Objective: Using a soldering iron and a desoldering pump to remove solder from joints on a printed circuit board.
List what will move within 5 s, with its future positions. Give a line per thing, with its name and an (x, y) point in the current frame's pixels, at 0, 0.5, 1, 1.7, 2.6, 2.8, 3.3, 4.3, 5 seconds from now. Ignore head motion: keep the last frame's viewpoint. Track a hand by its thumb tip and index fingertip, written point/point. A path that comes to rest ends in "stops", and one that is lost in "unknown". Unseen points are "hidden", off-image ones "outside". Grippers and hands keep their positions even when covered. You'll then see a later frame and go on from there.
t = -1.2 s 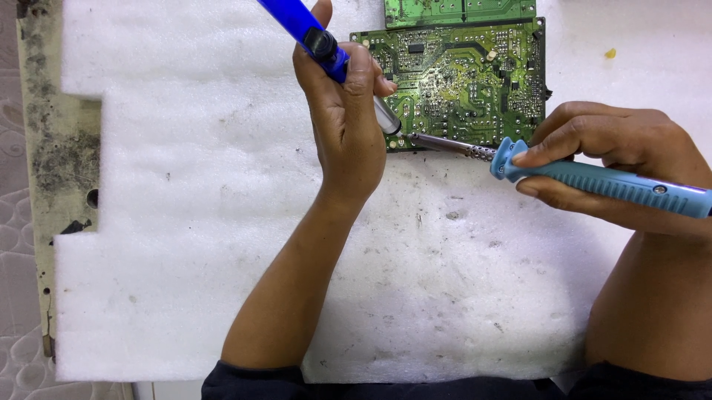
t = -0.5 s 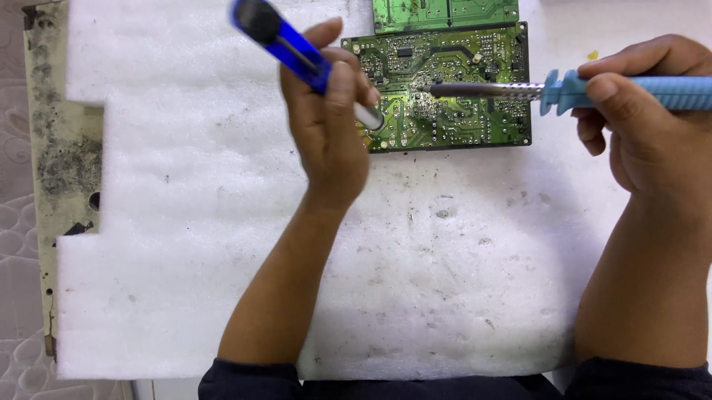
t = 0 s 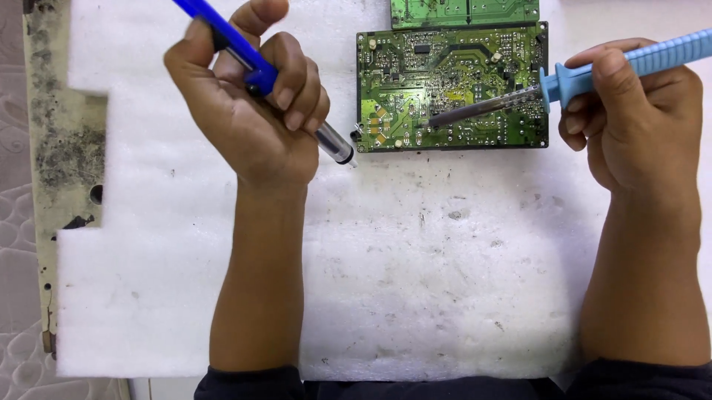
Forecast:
blue and silver desoldering pump: (263, 80) (261, 74) (275, 83) (332, 104) (324, 99) (287, 89) (251, 70) (307, 69) (309, 71)
light blue soldering iron: (581, 80) (564, 76) (551, 84) (504, 118) (503, 117) (533, 105) (584, 102) (560, 70) (555, 71)
left hand: (199, 28)/(285, 24) (225, 45)/outside (211, 56)/(253, 31) (262, 78)/(312, 55) (256, 72)/(302, 54) (217, 67)/(264, 48) (253, 43)/(232, 14) (329, 53)/(314, 26) (332, 55)/(316, 27)
right hand: (602, 51)/(572, 68) (588, 38)/(553, 68) (529, 96)/(548, 68) (456, 153)/(483, 140) (460, 156)/(496, 132) (476, 153)/(523, 125) (581, 119)/(583, 81) (581, 35)/(547, 61) (576, 35)/(542, 61)

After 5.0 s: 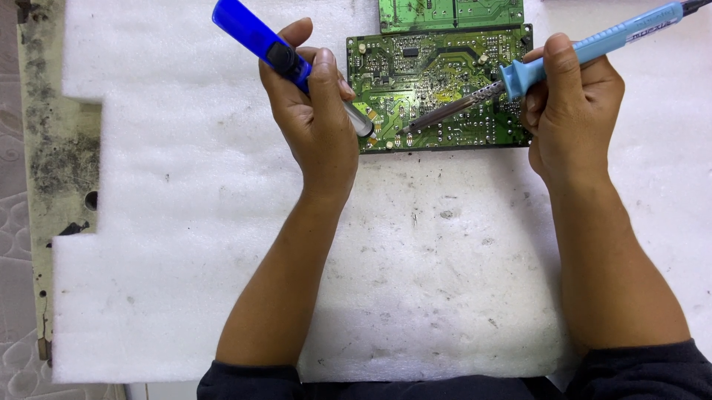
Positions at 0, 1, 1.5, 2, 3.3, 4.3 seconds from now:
blue and silver desoldering pump: (300, 73) (293, 63) (310, 68) (318, 74) (394, 85) (272, 77)
light blue soldering iron: (541, 70) (533, 66) (534, 67) (534, 70) (633, 40) (548, 77)
left hand: (323, 58)/(307, 31) (308, 45)/(297, 13) (330, 56)/(319, 22) (331, 62)/(325, 26) (418, 94)/(410, 55) (238, 43)/(265, 5)
right hand: (558, 35)/(528, 61) (529, 42)/(532, 58) (529, 47)/(530, 61) (530, 51)/(529, 64) (648, 16)/(622, 42) (544, 57)/(534, 74)

